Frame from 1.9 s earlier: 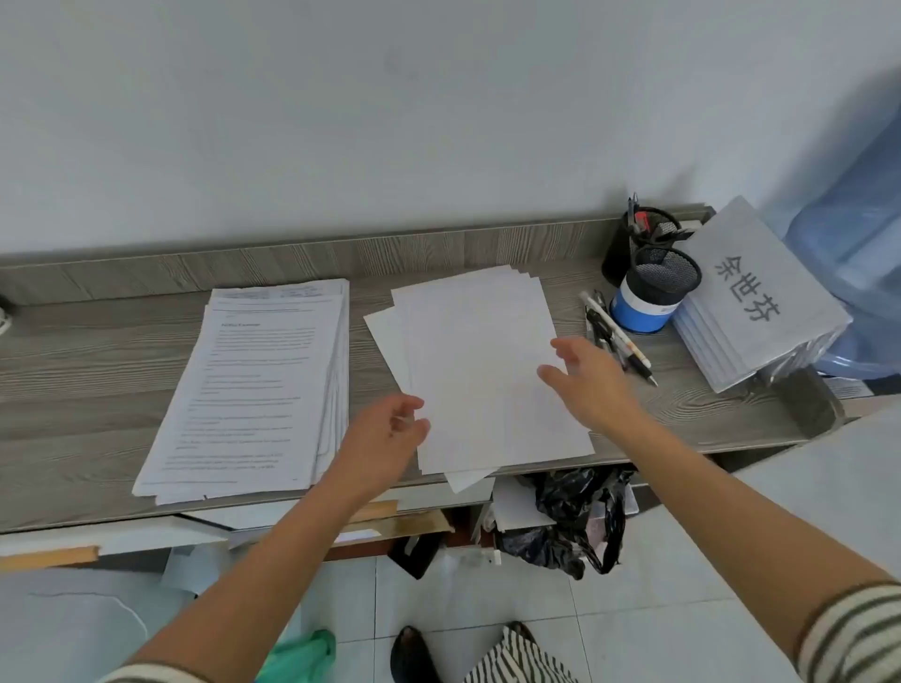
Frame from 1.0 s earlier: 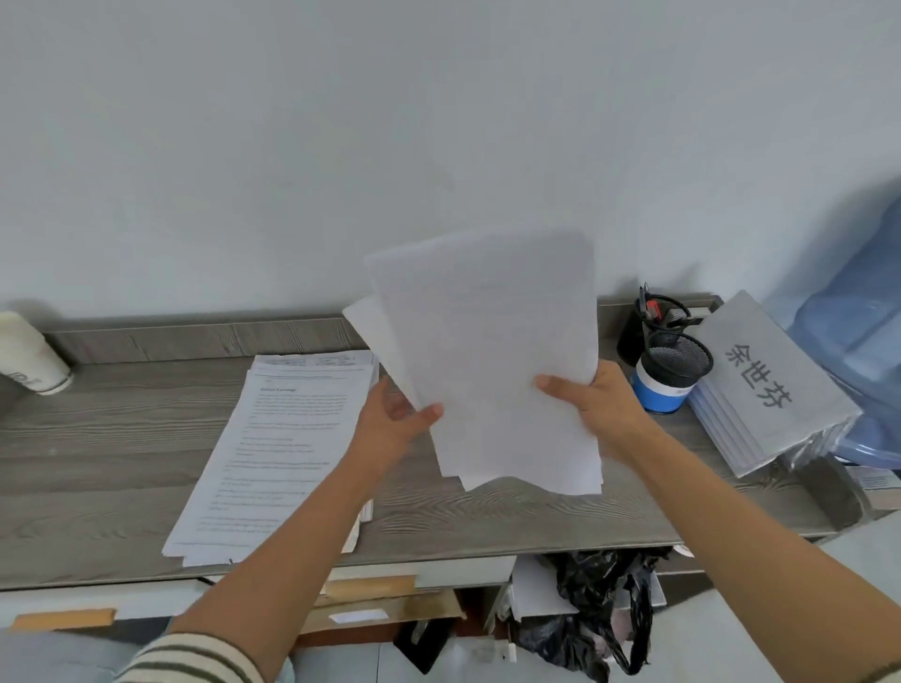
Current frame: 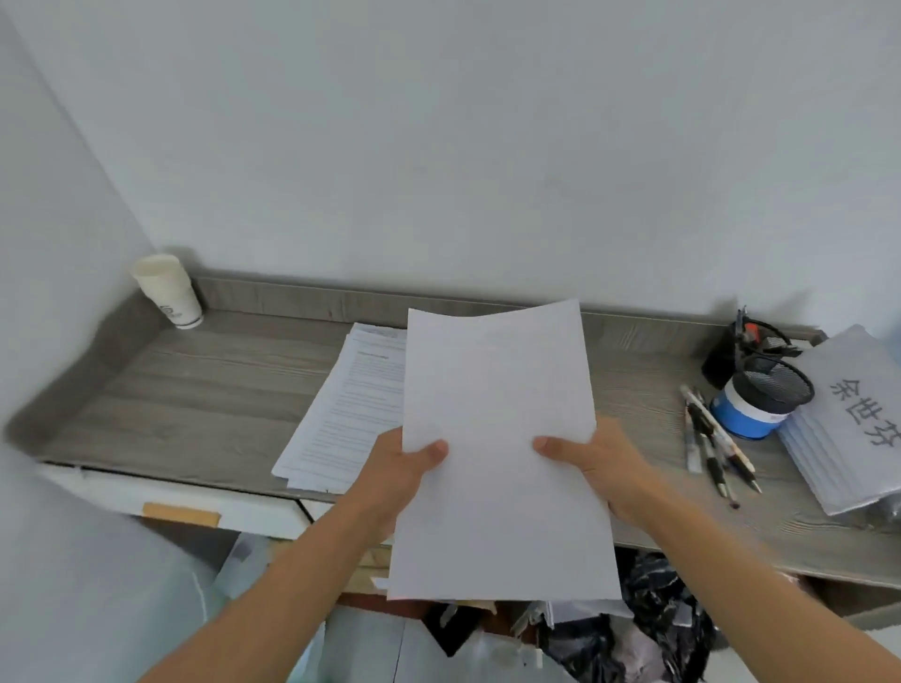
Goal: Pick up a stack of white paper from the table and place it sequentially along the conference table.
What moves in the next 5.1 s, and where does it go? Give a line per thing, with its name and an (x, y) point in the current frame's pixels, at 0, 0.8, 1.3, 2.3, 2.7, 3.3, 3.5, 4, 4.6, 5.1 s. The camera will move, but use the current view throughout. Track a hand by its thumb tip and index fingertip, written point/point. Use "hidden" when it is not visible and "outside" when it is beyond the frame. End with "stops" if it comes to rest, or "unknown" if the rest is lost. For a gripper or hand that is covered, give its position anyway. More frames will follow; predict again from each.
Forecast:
stack of white paper: (500, 453) outside hidden hidden hidden hidden hidden hidden hidden hidden
left hand: (446, 441)/(451, 432) outside unknown
right hand: (534, 444)/(530, 430) outside unknown

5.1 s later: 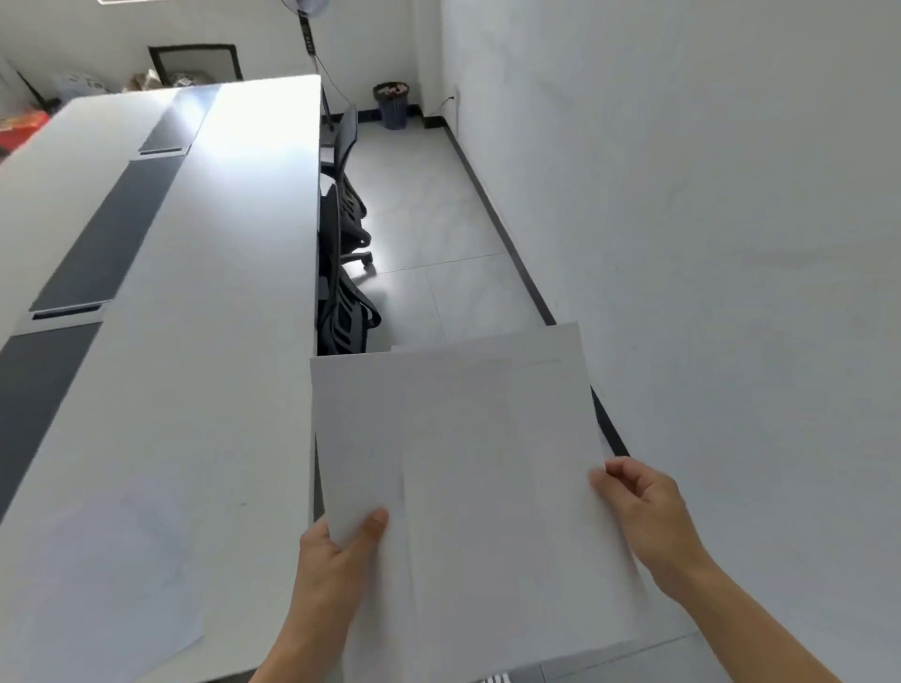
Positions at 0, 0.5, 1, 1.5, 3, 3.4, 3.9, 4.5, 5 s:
stack of white paper: (369, 493) (419, 314) (395, 220) (346, 193) (277, 218) (264, 176) (339, 132) (393, 98) (370, 66)
white paper sheet: (518, 496) (551, 337) (500, 229) (418, 171) (269, 242) (254, 239) stops
white paper sheet: hidden hidden hidden hidden hidden hidden hidden (457, 188) (455, 152)
left hand: (384, 513)/(388, 516) (413, 320)/(413, 313) (384, 224)/(384, 219) (339, 194)/(331, 201) (280, 220)/(280, 225) (252, 186)/(250, 181) (315, 128)/(314, 134) (385, 96)/(388, 97) (356, 61)/(356, 65)
right hand: (592, 469)/(581, 479) (596, 311)/(588, 309) (530, 199)/(525, 200) (435, 135)/(432, 139) (267, 203)/(260, 199) (268, 145)/(271, 152) (363, 121)/(365, 123) (465, 70)/(464, 77) (455, 53)/(452, 53)

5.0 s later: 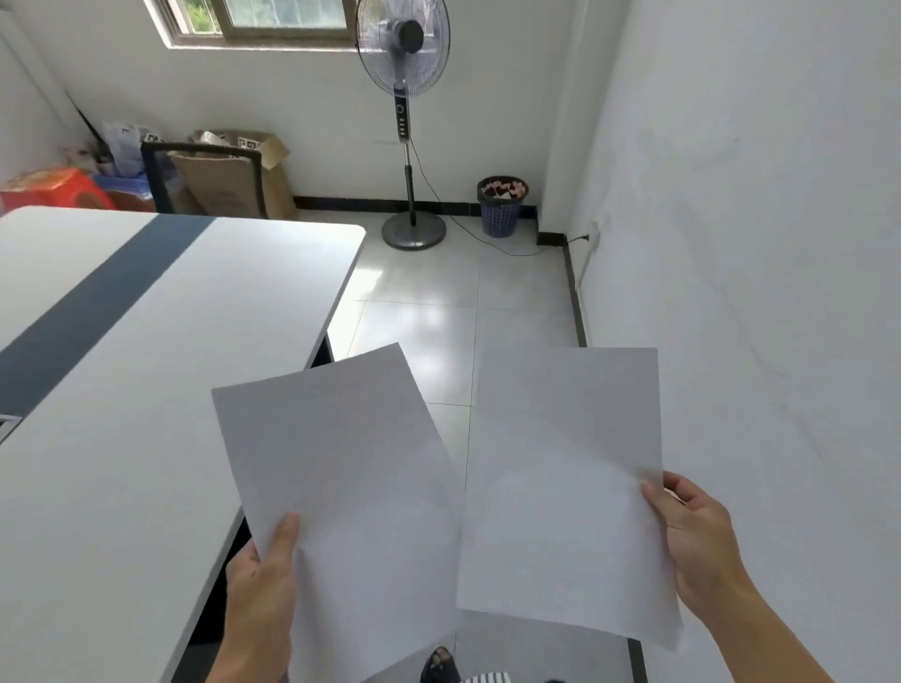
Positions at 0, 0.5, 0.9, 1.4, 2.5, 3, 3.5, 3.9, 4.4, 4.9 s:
stack of white paper: (345, 510) (303, 374) (269, 398) (162, 433) (278, 302) (447, 228) (446, 185) (348, 124) (296, 101) (250, 113)
white paper sheet: (566, 490) (471, 374) (369, 363) (287, 390) (171, 472) stops
white paper sheet: hidden hidden hidden hidden hidden hidden hidden (408, 142) (346, 110) (281, 108)
left hand: (294, 509)/(301, 502) (262, 382)/(259, 392) (237, 414)/(244, 433) (115, 464)/(114, 478) (234, 321)/(242, 315) (414, 227)/(416, 223) (418, 177)/(425, 184) (361, 132)/(367, 132) (315, 109)/(318, 109) (262, 115)/(258, 117)
right hand: (644, 484)/(633, 477) (501, 282)/(498, 278) (379, 252)/(373, 254) (257, 296)/(256, 303) (296, 259)/(316, 277) (472, 213)/(483, 222) (476, 175)/(474, 177) (422, 121)/(425, 128) (357, 100)/(356, 102) (283, 93)/(289, 104)

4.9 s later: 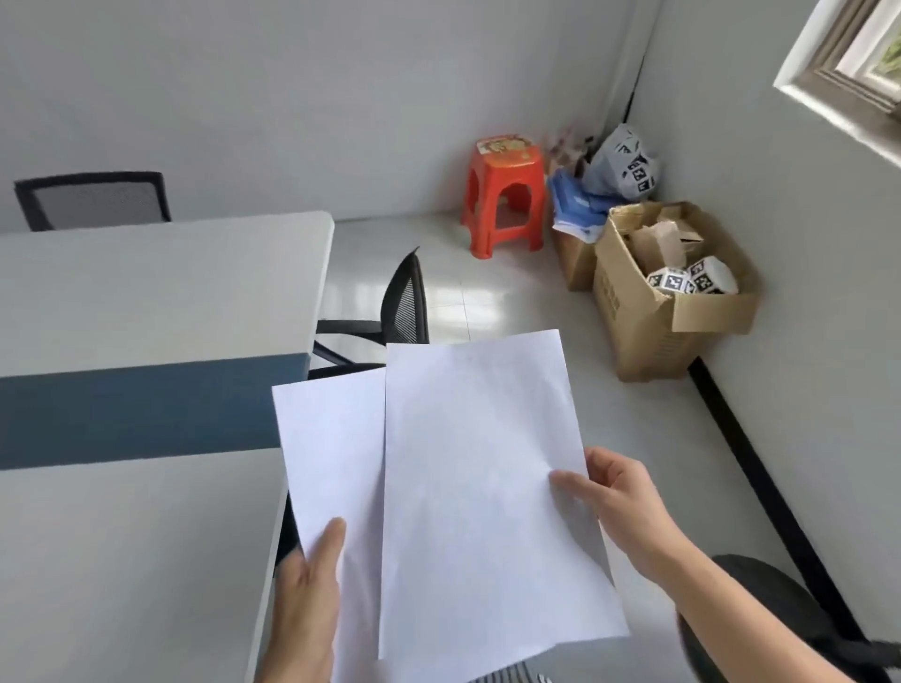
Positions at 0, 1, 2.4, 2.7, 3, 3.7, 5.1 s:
stack of white paper: (338, 479) (312, 402) (351, 275) (453, 207) (476, 158) (373, 104) (136, 112)
white paper sheet: (493, 496) (288, 300) (244, 361) stops
white paper sheet: hidden hidden hidden hidden hidden (427, 74) (142, 49)
left hand: (342, 515)/(341, 504) (281, 429)/(280, 455) (321, 304)/(314, 295) (434, 225)/(430, 217) (462, 153)/(454, 162) (370, 105)/(365, 104) (135, 114)/(139, 113)
right hand: (548, 478)/(561, 483) (320, 261)/(317, 258) (348, 219)/(369, 243) (468, 177)/(485, 182) (497, 142)/(520, 151) (444, 71)/(447, 79) (148, 63)/(154, 68)

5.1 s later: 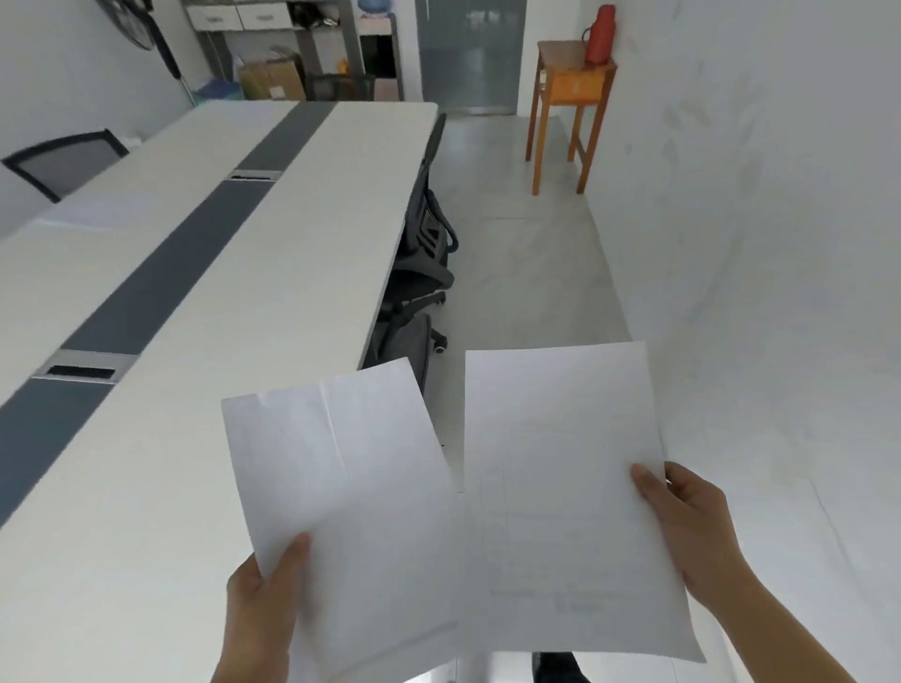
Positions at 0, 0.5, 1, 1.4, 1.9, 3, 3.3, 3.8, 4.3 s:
stack of white paper: (352, 521) (256, 484) (188, 457) (202, 424) (376, 232) (518, 90) (507, 74) (440, 60) (383, 120)
white paper sheet: (570, 500) (410, 314) (279, 336) (280, 351) (274, 280) hidden hidden hidden hidden
right hand: (633, 470)/(624, 485) (439, 298)/(457, 308) (313, 313)/(317, 309) (310, 318)/(313, 313) (404, 252)/(416, 263) (548, 129)/(550, 139) (530, 109)/(530, 115) (451, 82)/(460, 89) (393, 136)/(397, 133)

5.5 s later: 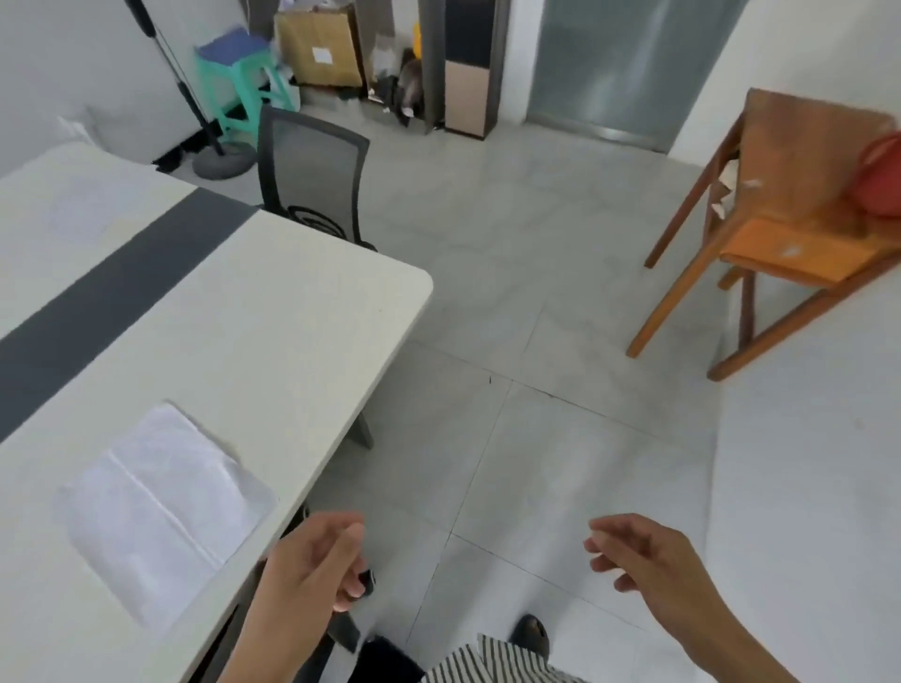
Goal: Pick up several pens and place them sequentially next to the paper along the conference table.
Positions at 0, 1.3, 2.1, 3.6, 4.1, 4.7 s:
left hand: (356, 534)/(369, 531) (486, 91)/(491, 91) outside outside outside outside
right hand: (598, 541)/(590, 536) (608, 96)/(604, 92) outside outside outside outside

